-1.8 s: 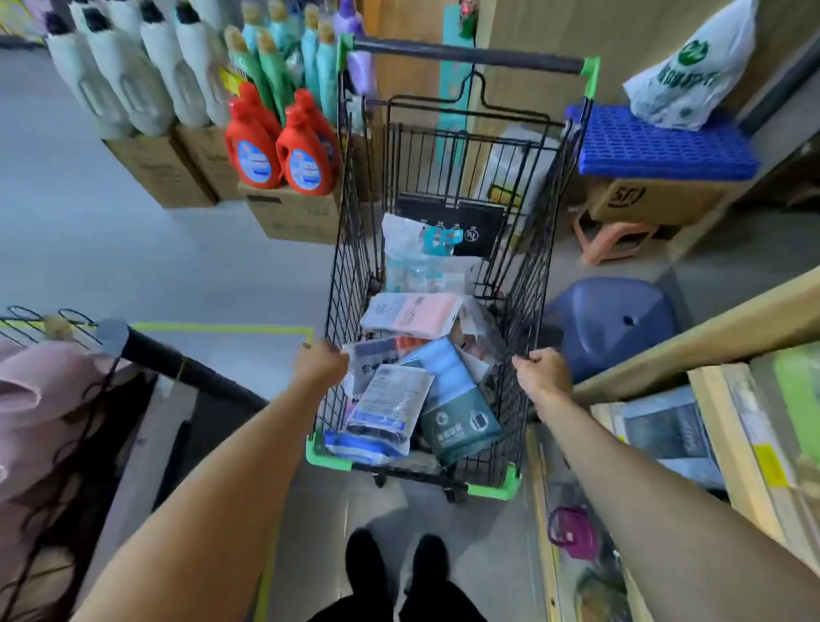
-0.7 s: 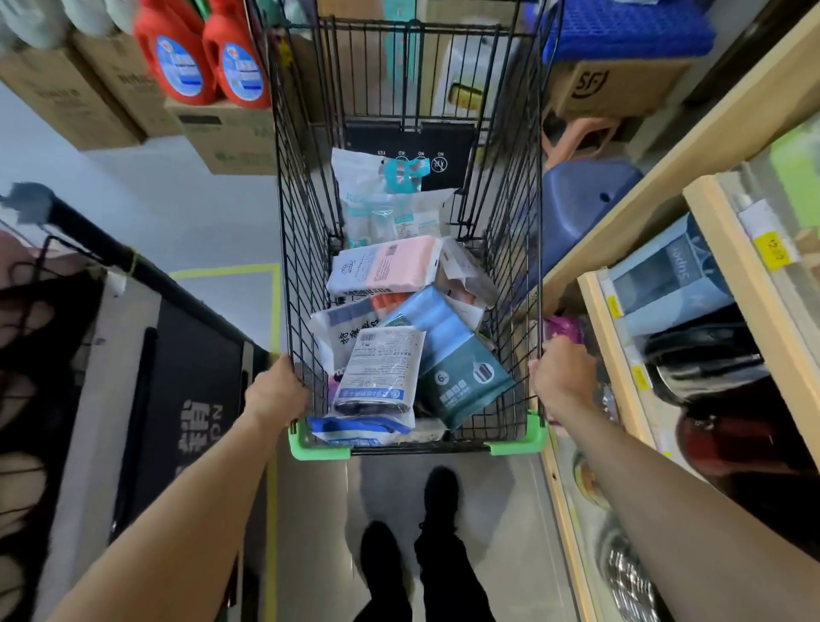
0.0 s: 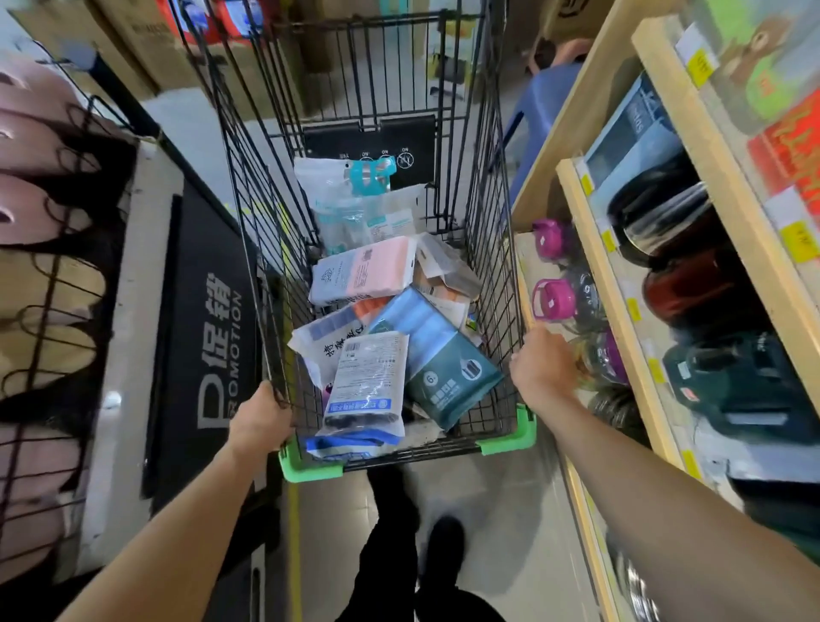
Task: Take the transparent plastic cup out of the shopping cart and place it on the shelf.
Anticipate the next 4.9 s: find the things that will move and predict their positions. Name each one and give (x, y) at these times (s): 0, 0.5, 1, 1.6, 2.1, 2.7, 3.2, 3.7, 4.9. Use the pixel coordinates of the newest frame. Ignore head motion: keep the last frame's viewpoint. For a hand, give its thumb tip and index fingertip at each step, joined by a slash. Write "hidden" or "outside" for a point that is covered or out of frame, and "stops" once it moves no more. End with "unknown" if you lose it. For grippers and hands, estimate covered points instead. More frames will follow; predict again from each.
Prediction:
black wire shopping cart with green corners: (391, 250) (585, 477) stops
pack of clear plastic cups: (374, 221) (374, 221) (373, 303) (398, 315) (482, 349) outside outside outside outside
pack of clear plastic cups: (346, 180) (346, 180) (346, 180) (346, 180) (378, 317) (583, 513) outside outside outside
left hand: (283, 410)/(279, 407) (303, 448)/(278, 473) (347, 309)/(319, 298) (353, 320)/(355, 318) (364, 296)/(354, 306) (607, 521)/(605, 495) outside outside outside
right hand: (521, 358)/(526, 359) (490, 405)/(489, 378) (410, 307)/(420, 285) (415, 315)/(431, 295) (515, 331)/(542, 348) outside outside outside outside

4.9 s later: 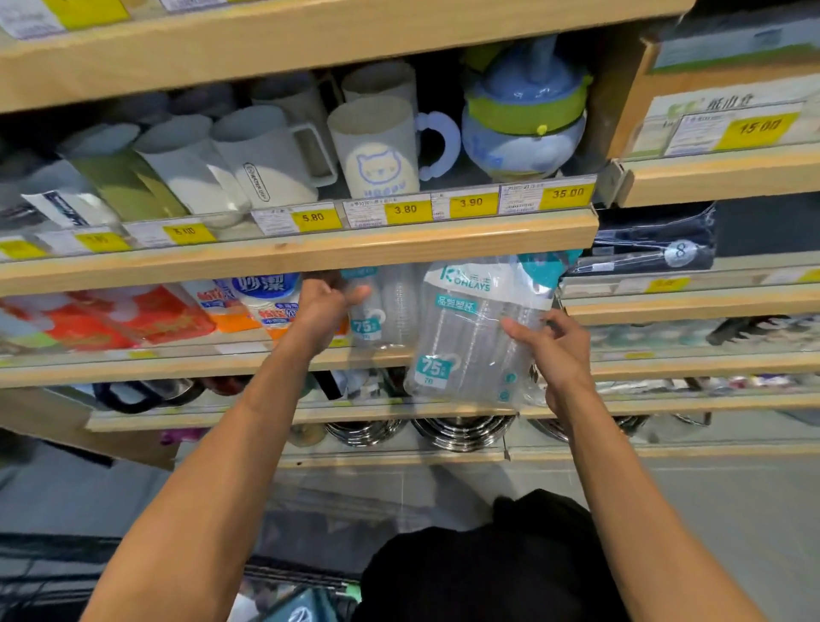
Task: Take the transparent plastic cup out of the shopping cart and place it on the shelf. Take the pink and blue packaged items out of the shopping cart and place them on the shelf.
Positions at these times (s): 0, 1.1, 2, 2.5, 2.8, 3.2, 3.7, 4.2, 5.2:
black wire shopping cart with green corners: (179, 587) (179, 587) (179, 587) (179, 587) (179, 587) (179, 587) (179, 587) (179, 587) outside
pack of clear plastic cups: (480, 331) (477, 314) (483, 306) (479, 296) (486, 298) (480, 304) (480, 304) (480, 304) hidden
left hand: (367, 294)/(356, 272) (367, 307)/(337, 326) (441, 299)/(427, 302) (425, 287)/(426, 290) (441, 319)/(443, 320) (372, 315)/(338, 308) (362, 308)/(338, 308) (265, 502)/(261, 501) outside
right hand: (497, 319)/(521, 313) (496, 275)/(527, 275) (509, 277)/(528, 266) (528, 272)/(535, 258) (512, 287)/(545, 267) (459, 320)/(462, 318) (460, 344)/(450, 343) (350, 450)/(346, 451) (387, 587)/(390, 583)

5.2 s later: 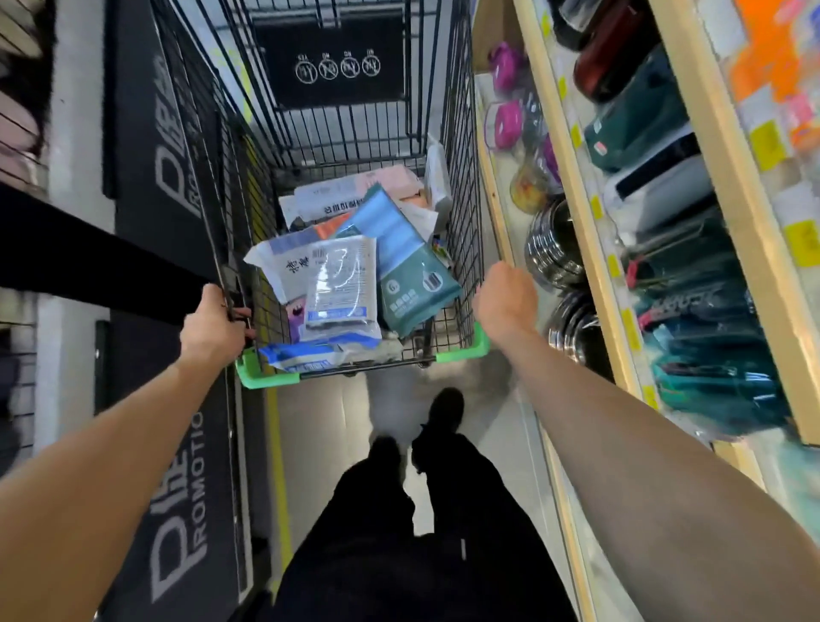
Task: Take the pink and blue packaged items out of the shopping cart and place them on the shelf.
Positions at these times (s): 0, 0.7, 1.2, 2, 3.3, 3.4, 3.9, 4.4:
black wire shopping cart with green corners: (352, 186) (376, 426) outside outside stops
pink and blue garbage bag pack: (295, 257) (295, 257) (295, 257) (388, 556) (483, 585) (480, 586) (486, 590) (507, 614)
pink and blue garbage bag pack: (352, 195) (352, 195) (352, 195) (352, 195) (408, 444) (408, 441) (396, 453) (437, 612)
left hand: (233, 325)/(229, 306) (250, 591)/(244, 582) outside outside (401, 529)/(398, 483) (397, 523)/(397, 478) (402, 529)/(391, 523) outside
right hand: (481, 288)/(486, 291) (523, 567)/(538, 583) outside outside outside outside outside outside

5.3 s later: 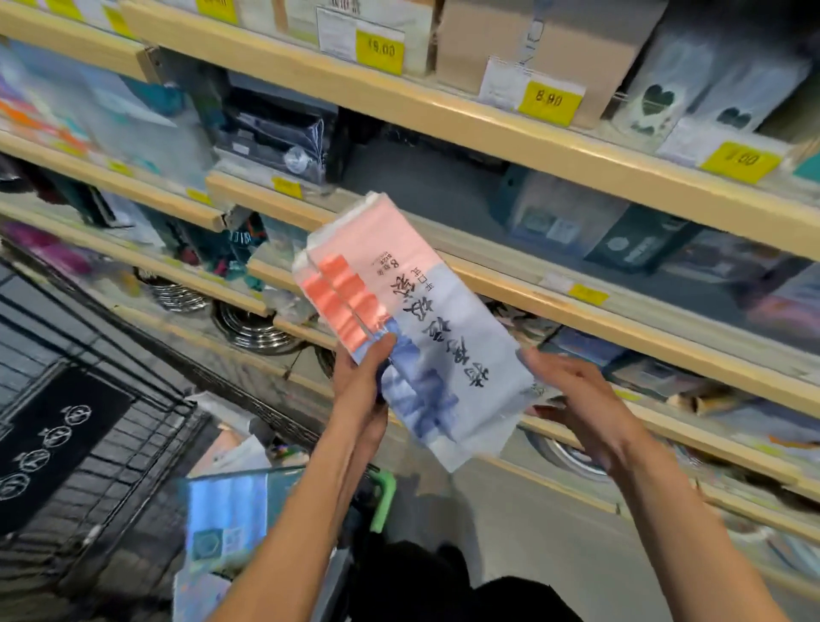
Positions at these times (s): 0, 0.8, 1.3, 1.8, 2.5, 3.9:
pink and blue garbage bag pack: (416, 327) (402, 236) (416, 177) (431, 173) (432, 186) (404, 154)
pink and blue garbage bag pack: (352, 327) (346, 323) (338, 313) (350, 303) (390, 227) (386, 233)
left hand: (397, 341)/(383, 326) (328, 326)/(323, 307) (320, 320)/(316, 298) (323, 305)/(324, 285) (365, 231)/(359, 217) (369, 245)/(358, 229)
right hand: (519, 350)/(505, 363) (465, 290)/(485, 275) (483, 201)/(517, 202) (509, 191)/(544, 187) (477, 214)/(480, 209) (455, 210)/(458, 204)

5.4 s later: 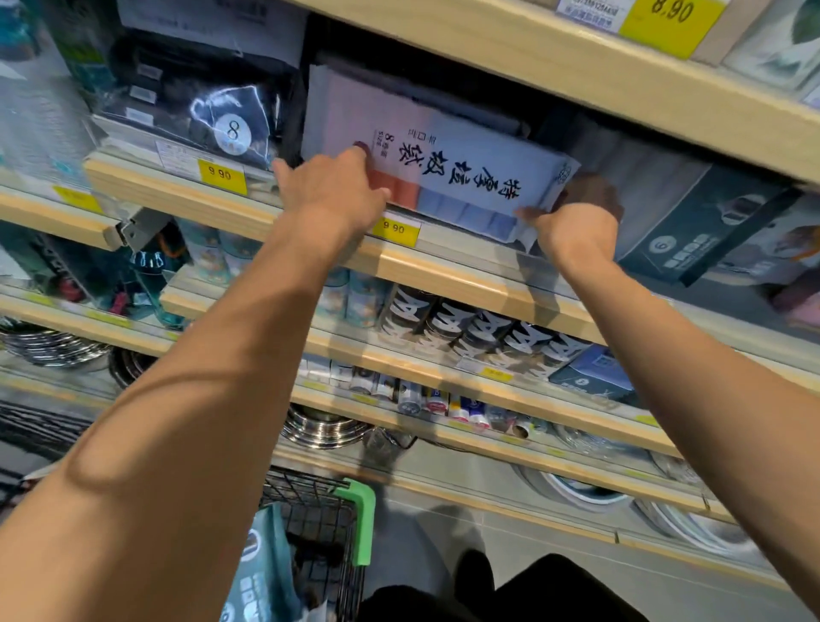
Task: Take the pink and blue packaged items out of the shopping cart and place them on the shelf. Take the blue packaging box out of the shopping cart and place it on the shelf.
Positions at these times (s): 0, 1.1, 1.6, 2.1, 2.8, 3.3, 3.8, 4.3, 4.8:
pink and blue garbage bag pack: (433, 160) (425, 142) (436, 137) hidden hidden (452, 131) (438, 125) (438, 135) (438, 135)
left hand: (388, 183)/(363, 177) (371, 126)/(335, 56) (370, 125)/(328, 61) unknown
right hand: (515, 205)/(550, 205) (513, 181)/(491, 170) (493, 191)/(508, 162) unknown

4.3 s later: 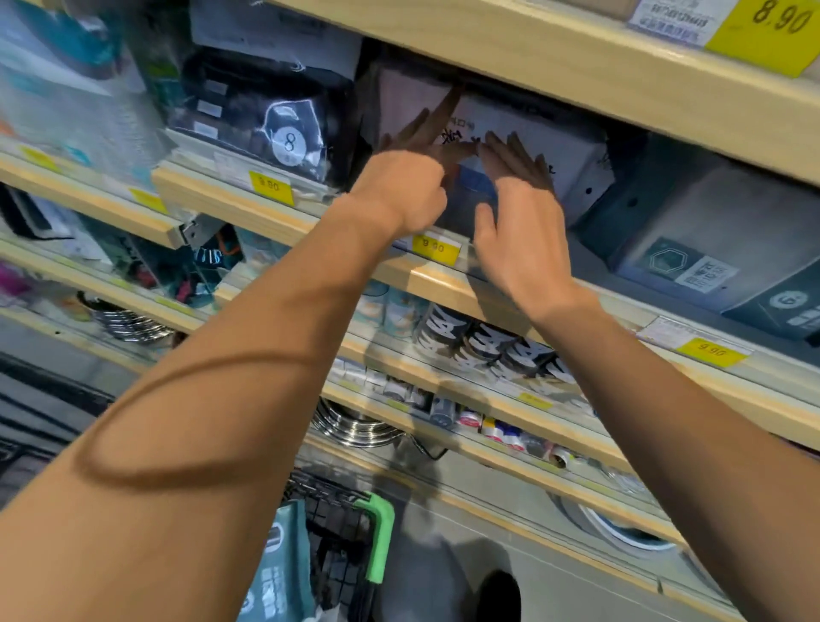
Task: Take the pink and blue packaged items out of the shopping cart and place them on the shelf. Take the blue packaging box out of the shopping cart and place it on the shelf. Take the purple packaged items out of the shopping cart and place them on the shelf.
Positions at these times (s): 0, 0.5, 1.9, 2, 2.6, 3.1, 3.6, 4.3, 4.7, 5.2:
blue and dark green boxy package: (275, 571) (275, 571) outside outside (467, 374) (698, 275) (698, 268) hidden hidden hidden
left hand: (430, 180)/(437, 167) (110, 500)/(137, 458) outside outside (439, 416)/(409, 396) (690, 221)/(662, 220) (654, 244)/(620, 249) outside outside outside
right hand: (489, 201)/(486, 160) (174, 493)/(142, 467) outside outside (615, 449)/(635, 435) outside outside outside outside outside

